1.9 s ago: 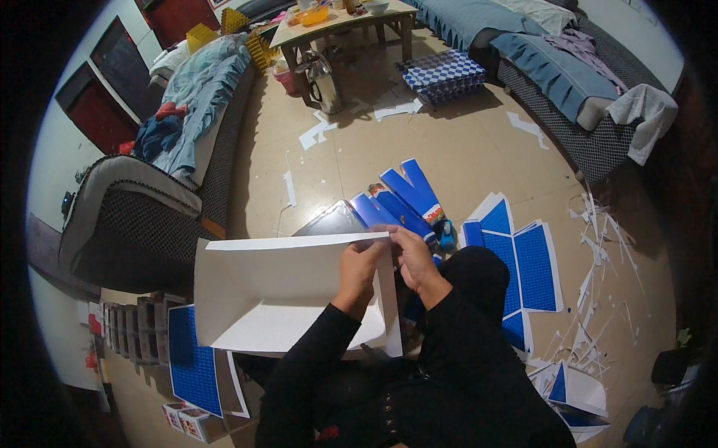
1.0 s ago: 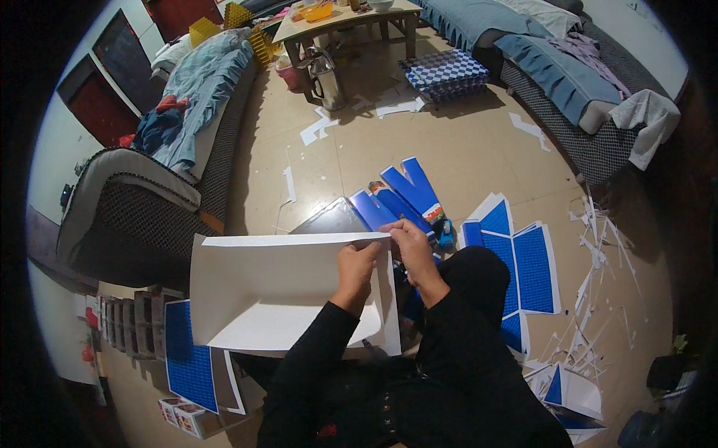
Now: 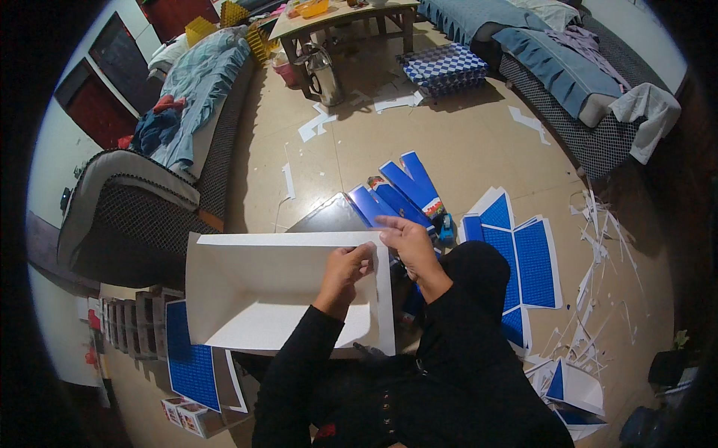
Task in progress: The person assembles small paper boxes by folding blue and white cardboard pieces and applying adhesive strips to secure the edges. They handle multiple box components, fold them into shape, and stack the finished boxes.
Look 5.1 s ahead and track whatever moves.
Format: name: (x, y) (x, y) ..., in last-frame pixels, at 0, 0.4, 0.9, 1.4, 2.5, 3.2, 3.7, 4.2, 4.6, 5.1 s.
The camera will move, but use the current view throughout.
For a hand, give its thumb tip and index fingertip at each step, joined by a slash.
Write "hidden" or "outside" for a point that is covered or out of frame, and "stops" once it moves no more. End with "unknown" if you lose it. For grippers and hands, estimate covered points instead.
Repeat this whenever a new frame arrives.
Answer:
white and blue folded paper box: (287, 292) (289, 287) (302, 255) (311, 247) (314, 247) (296, 260) (291, 266) (291, 265) (293, 265) (293, 257)
left hand: (370, 244)/(369, 251) (371, 237)/(371, 238) (350, 217)/(349, 221) (337, 213)/(336, 220) (333, 213)/(337, 214) (357, 203)/(354, 207) (363, 203)/(365, 206) (366, 200)/(363, 209) (365, 201)/(363, 209) (379, 219)/(379, 232)
right hand: (382, 234)/(377, 220) (386, 232)/(382, 210) (468, 234)/(469, 228) (447, 237)/(447, 240) (445, 251)/(444, 255) (415, 159)/(417, 168) (372, 194)/(376, 204) (370, 192)/(378, 203) (372, 242)/(392, 255) (394, 224)/(403, 230)

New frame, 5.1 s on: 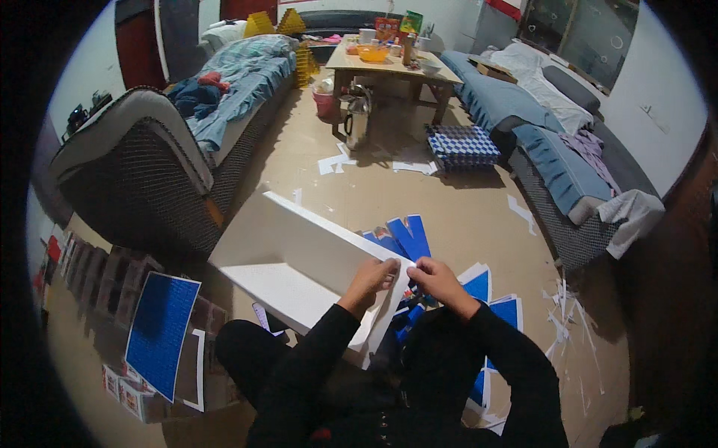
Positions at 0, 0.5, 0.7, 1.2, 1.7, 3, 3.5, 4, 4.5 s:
white and blue folded paper box: (309, 274) (355, 252) (353, 273) (336, 276) (335, 278) (339, 287) stops
left hand: (397, 263)/(393, 274) (367, 328)/(345, 330) (323, 359)/(312, 357) (287, 347)/(281, 340) (355, 215)/(355, 199) (366, 223)/(370, 213) (373, 222)/(373, 213) (375, 215)/(376, 215) (373, 222)/(377, 216)
right hand: (409, 270)/(414, 277) (402, 297)/(400, 305) (426, 260)/(454, 243) (422, 267)/(422, 259) (419, 291)/(421, 271) (424, 280)/(413, 270) (414, 291)/(411, 268) (410, 291)/(407, 269) (406, 291)/(404, 278)

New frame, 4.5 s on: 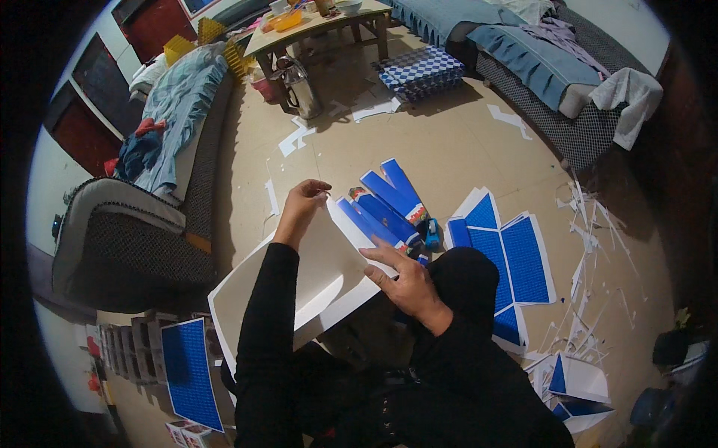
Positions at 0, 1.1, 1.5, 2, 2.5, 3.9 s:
white and blue folded paper box: (305, 282) (304, 284) (293, 275) (293, 270) (292, 261) (307, 242)
left hand: (326, 196)/(329, 187) (323, 195)/(321, 189) (369, 266)/(367, 276) (371, 262)/(368, 268) (357, 243)/(353, 253) (348, 240)/(341, 249)
right hand: (367, 270)/(366, 252) (381, 259)/(376, 248) (376, 254)/(373, 240) (378, 257)/(370, 236) (456, 216)/(451, 209) (433, 253)/(433, 257)

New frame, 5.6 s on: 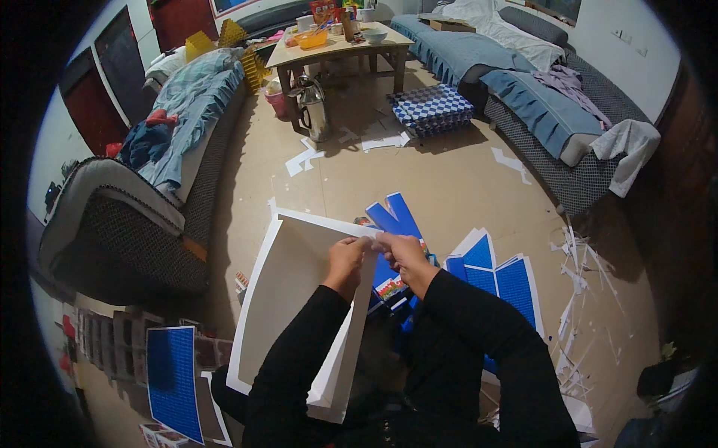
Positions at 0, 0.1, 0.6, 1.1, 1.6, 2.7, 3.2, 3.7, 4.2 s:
white and blue folded paper box: (301, 311) (301, 311) (296, 314) (296, 321) (307, 323) (289, 317) (288, 321) stops
left hand: (370, 237)/(369, 240) (370, 238)/(369, 240) (363, 244)/(363, 248) (354, 242)/(356, 248) (371, 252)/(375, 257) (341, 254)/(349, 258) (351, 265)/(357, 275) (363, 275)/(363, 278) (365, 276)/(365, 281)
right hand: (379, 235)/(377, 243) (378, 233)/(377, 242) (376, 237)/(378, 253) (378, 230)/(384, 244) (381, 237)/(380, 247) (361, 251)/(359, 251) (362, 258)/(364, 260) (361, 260)/(367, 262) (371, 264)/(373, 263)

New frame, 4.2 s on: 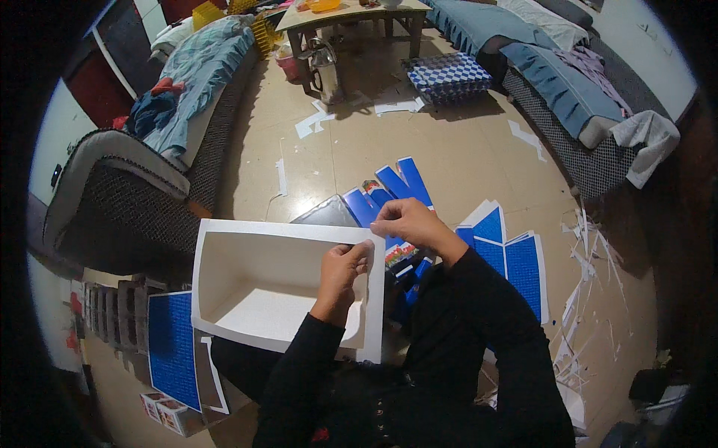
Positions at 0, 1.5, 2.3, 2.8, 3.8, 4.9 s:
white and blue folded paper box: (287, 288) (289, 290) (286, 289) (286, 292) (318, 273) (325, 268)
left hand: (369, 241)/(368, 246) (364, 248)/(370, 257) (367, 249)/(372, 260) (374, 256)/(374, 262) (376, 260)/(374, 263) (381, 261)/(379, 260)
right hand: (375, 228)/(378, 228) (378, 244)/(372, 237) (377, 239)/(379, 236) (375, 242)/(374, 227) (437, 253)/(439, 248) (437, 257)/(438, 261)

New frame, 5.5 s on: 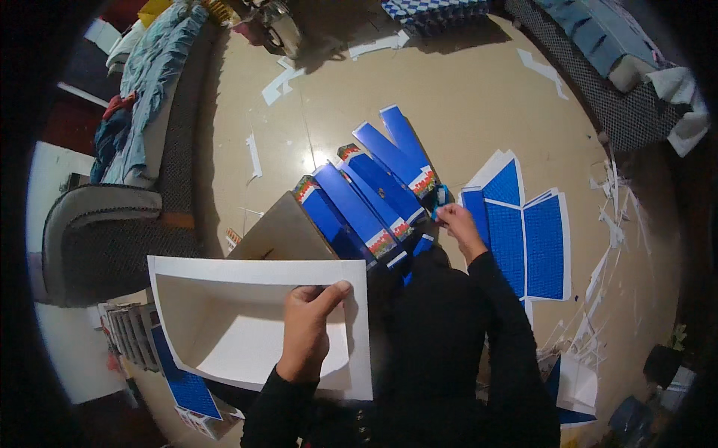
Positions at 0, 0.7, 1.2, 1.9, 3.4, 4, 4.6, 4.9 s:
white and blue folded paper box: (264, 325) (255, 320) (259, 313) (261, 316) (631, 196) (597, 350) stops
flat blue patterned cardboard cutout: (523, 237) (523, 237) (523, 237) (523, 237) (523, 237) (523, 237) (544, 270) (543, 269)
left hand: (343, 286)/(347, 283) (352, 267)/(357, 265) (352, 258)/(358, 256) (343, 262)/(351, 254) unknown
right hand: (437, 209)/(438, 214) (333, 261)/(349, 253) (345, 251)/(371, 226) (316, 238)/(332, 216) (624, 310)/(620, 282) (536, 337)/(536, 331) (505, 318)/(529, 313) (511, 317)/(523, 315)

